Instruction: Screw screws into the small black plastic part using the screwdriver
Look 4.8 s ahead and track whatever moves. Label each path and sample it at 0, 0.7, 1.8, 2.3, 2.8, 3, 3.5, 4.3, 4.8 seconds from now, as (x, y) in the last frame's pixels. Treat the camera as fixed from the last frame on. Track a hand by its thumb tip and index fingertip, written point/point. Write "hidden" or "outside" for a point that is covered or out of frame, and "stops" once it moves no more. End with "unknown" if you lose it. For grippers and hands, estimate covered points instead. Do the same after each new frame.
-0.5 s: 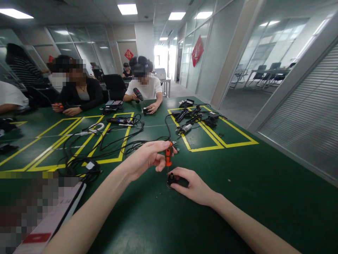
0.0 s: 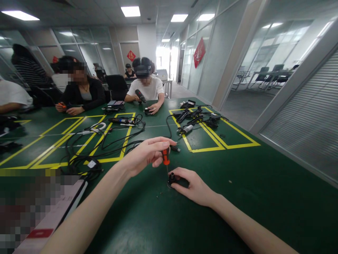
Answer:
left hand: (173, 144)/(174, 147) (171, 141)/(174, 149) (169, 138)/(174, 151) (169, 137)/(175, 153) (169, 139)/(173, 154) (168, 139)/(172, 154) (168, 137)/(173, 152) (172, 140)/(175, 151) (174, 142)/(171, 151)

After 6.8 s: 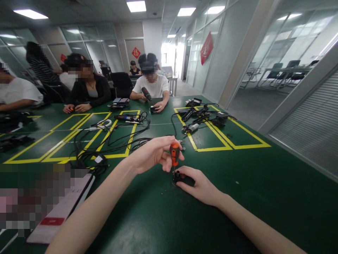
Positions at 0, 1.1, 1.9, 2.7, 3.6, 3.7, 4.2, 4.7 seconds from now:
left hand: (178, 138)/(179, 150) (180, 140)/(183, 148) (183, 144)/(185, 147) (180, 140)/(183, 150) (181, 145)/(185, 148) (181, 146)/(185, 149) (179, 142)/(184, 149) (180, 141)/(181, 147)

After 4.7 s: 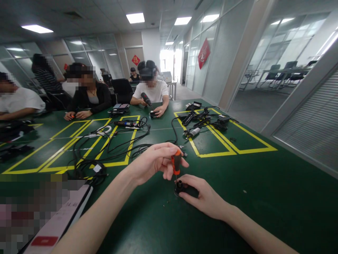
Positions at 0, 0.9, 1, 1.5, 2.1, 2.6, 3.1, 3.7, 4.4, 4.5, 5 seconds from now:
left hand: (180, 149)/(182, 155) (181, 150)/(184, 160) (178, 147)/(184, 161) (182, 153)/(184, 160) (184, 158)/(180, 159) (177, 145)/(184, 157) (179, 144)/(186, 156) (183, 150)/(183, 158) (181, 148)/(183, 158) (178, 146)/(181, 156) (185, 159)/(182, 159)

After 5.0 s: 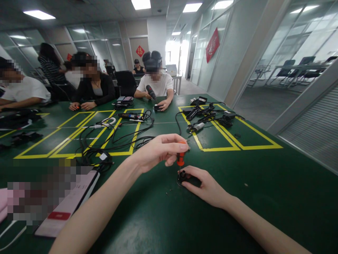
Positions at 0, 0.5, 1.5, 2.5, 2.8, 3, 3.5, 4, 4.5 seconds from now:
orange and black screwdriver: (181, 159) (181, 158) (183, 159) (183, 156) (182, 156) (184, 157) (184, 159) (180, 157) (173, 150)
left hand: (191, 149)/(187, 149) (191, 143)/(193, 143) (191, 145)/(185, 146) (190, 139)/(185, 146) (191, 139)/(190, 150) (190, 137)/(191, 149) (200, 152)/(184, 152) (196, 147)/(191, 150) (181, 155)/(187, 147)

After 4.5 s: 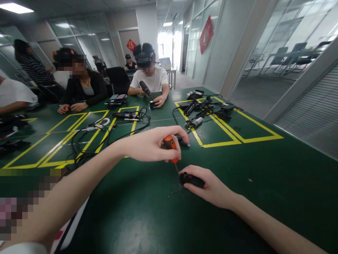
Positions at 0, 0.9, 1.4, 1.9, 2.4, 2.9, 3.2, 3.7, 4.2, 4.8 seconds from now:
orange and black screwdriver: (173, 155) (160, 142) (157, 186) (150, 180) stops
small black plastic part: (192, 180) (187, 178) (186, 170) (186, 175) (187, 173) (191, 172) (190, 169) (185, 171) (183, 177) (327, 183)
small gray base with black post: hidden hidden (188, 183) (194, 189) (196, 184) (197, 181) (197, 180) (198, 177) (200, 164) (198, 171)
left hand: (181, 157)/(187, 147) (180, 124)/(174, 127) (172, 179)/(172, 170) (189, 178)/(193, 172) (188, 176)/(192, 168) (180, 175)/(192, 157) (186, 179)/(190, 163) (185, 176)/(183, 169) (180, 182)/(181, 176) (158, 166)/(165, 161)
right hand: (184, 185)/(179, 179) (180, 189)/(179, 178) (187, 180)/(179, 173) (192, 181)/(186, 183) (191, 175)/(186, 177) (191, 178)/(187, 177) (189, 178)/(184, 171) (188, 184)/(185, 163) (197, 171)/(193, 155) (190, 205)/(190, 203)

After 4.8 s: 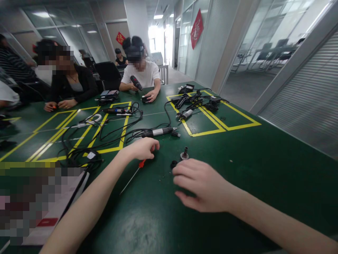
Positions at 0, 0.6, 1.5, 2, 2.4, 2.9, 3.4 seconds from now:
left hand: (150, 157)/(157, 152) (157, 150)/(159, 148) stops
right hand: (177, 184)/(178, 183) (165, 175)/(164, 171) (211, 144)/(213, 148) (262, 148)/(267, 150) unknown

